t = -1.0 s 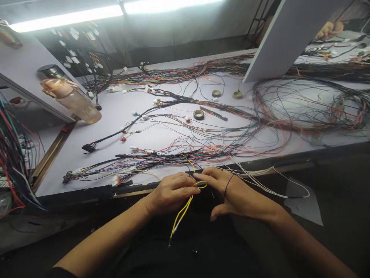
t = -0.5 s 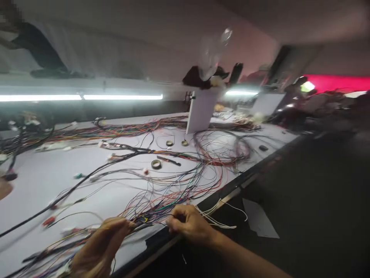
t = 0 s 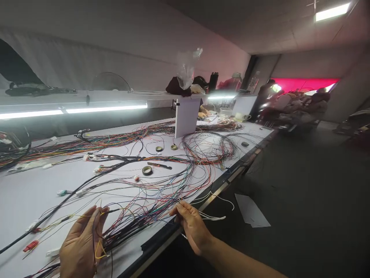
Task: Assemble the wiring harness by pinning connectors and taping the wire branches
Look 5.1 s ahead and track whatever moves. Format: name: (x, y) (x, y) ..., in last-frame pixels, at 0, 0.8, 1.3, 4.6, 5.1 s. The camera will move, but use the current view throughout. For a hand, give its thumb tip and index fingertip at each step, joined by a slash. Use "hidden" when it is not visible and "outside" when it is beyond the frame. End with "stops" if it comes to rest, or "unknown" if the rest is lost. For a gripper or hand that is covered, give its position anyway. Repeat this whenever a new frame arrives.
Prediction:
yellow wire: (99, 238) (103, 235) (105, 239) hidden (127, 232)
thin black wire with metal terminal: (172, 214) (187, 201) (200, 197) (10, 224) outside
right hand: (178, 205)/(175, 215) (198, 189)/(194, 194) (209, 189)/(207, 189) outside outside

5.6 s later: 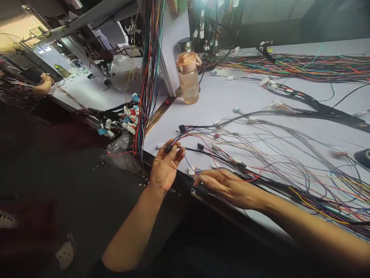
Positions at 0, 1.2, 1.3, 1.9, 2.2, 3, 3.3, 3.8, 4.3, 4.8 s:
thin black wire with metal terminal: (195, 176) (194, 167) (193, 167) (197, 167) (196, 169) (192, 176) (192, 177) (192, 182) (195, 184) (197, 189)
black connector with loose multicolored wires: (169, 148) (178, 159) (179, 161) (178, 165) (174, 170) (177, 178) (178, 177) (183, 178) (185, 180) (186, 183)
left hand: (177, 148)/(173, 142) (187, 163)/(181, 151) (188, 164)/(181, 152) (183, 170)/(182, 155) (181, 177)/(179, 162) (175, 181)/(177, 168) (178, 184)/(178, 168) (185, 188)/(184, 169) (187, 191)/(188, 171) (189, 196)/(190, 177)
right hand: (202, 178)/(196, 191) (196, 168)/(195, 178) (196, 169)/(197, 180) (199, 168)/(197, 171) (198, 170)/(196, 173) (196, 178)/(195, 183) (196, 178)/(196, 184) (195, 181)/(189, 184) (197, 181)/(193, 188) (198, 186)/(189, 190)

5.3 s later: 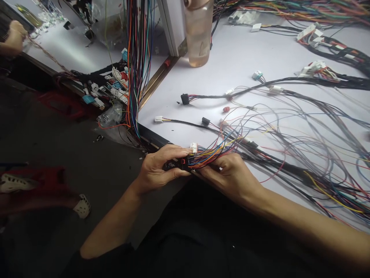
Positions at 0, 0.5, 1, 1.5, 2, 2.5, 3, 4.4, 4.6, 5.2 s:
thin black wire with metal terminal: (197, 169) (199, 169) (205, 172) (205, 149) (207, 147) (206, 148) (206, 147) (216, 160) (221, 158) (215, 159)
black connector with loose multicolored wires: (184, 162) (186, 163) (190, 166) (199, 149) (201, 146) (199, 148) (200, 147) (204, 158) (208, 155) (200, 161)
black connector on black taped branch: (185, 99) (185, 99) (185, 99) (185, 99) (186, 103) (185, 112) (186, 107) stops
left hand: (186, 176)/(189, 154) (188, 177)/(190, 153) (188, 179)/(193, 158) (188, 119)/(186, 97) (187, 100)/(188, 95) (188, 108)/(187, 103) (183, 106)/(183, 96) (202, 171)/(210, 149) (204, 170)/(214, 148) (202, 174)/(205, 151)
right hand: (199, 165)/(191, 170) (203, 165)/(197, 174) (204, 171)/(196, 178) (209, 148)/(204, 154) (211, 146)/(207, 153) (210, 148)/(206, 153) (210, 147)/(206, 154) (214, 161)/(208, 162) (218, 158)/(211, 159) (222, 160)/(216, 163)

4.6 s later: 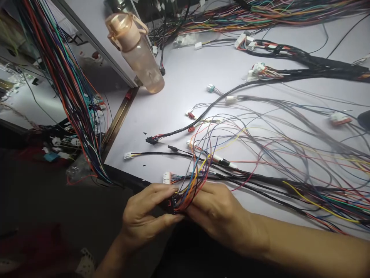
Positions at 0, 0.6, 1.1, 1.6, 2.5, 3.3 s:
thin black wire with metal terminal: (187, 204) (173, 218) (166, 246) (186, 270) (204, 261) (204, 269)
black connector with loose multicolored wires: (174, 202) (166, 212) (159, 241) (169, 249) (180, 249) (187, 262)
left hand: (178, 218)/(177, 193) (173, 229)/(169, 198) (168, 259)/(167, 218) (180, 267)/(177, 239) (189, 273)/(186, 234) outside/(194, 245)
right hand: (183, 205)/(176, 209) (180, 217)/(174, 224) (174, 246)/(169, 255) (188, 260)/(174, 267) (217, 266)/(213, 277) (211, 272)/outside

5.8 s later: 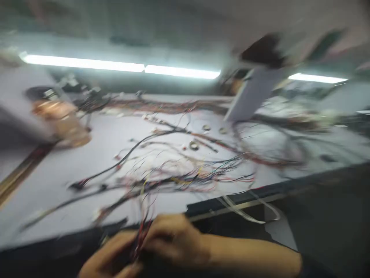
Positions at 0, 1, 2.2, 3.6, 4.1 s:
thin black wire with metal terminal: hidden (144, 242) (151, 246) (152, 252) (151, 250)
black connector with loose multicolored wires: (136, 252) (132, 251) (135, 252) (143, 254) (144, 253)
left hand: (146, 257)/(148, 233) (138, 271)/(137, 234) (144, 265)/(141, 230) outside/(146, 233) (153, 267)/(148, 238)
right hand: (144, 252)/(141, 254) (150, 241)/(148, 245) (153, 242)/(148, 246) (153, 248)/(148, 255) (154, 242)/(148, 248)

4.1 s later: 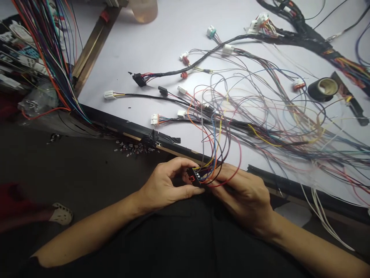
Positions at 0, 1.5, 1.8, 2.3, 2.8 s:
thin black wire with metal terminal: (208, 185) (207, 180) (206, 179) (201, 183) (201, 180)
black connector with loose multicolored wires: (194, 177) (194, 176) (186, 171) (177, 175) (174, 175)
left hand: (202, 194)/(200, 167) (199, 193)/(202, 167) (202, 187)/(197, 169) (197, 178)/(188, 173) (188, 189)/(190, 163)
right hand: (212, 179)/(204, 181) (216, 183)/(214, 186) (212, 182)/(209, 183) (209, 186)/(203, 186) (210, 185)/(205, 186)

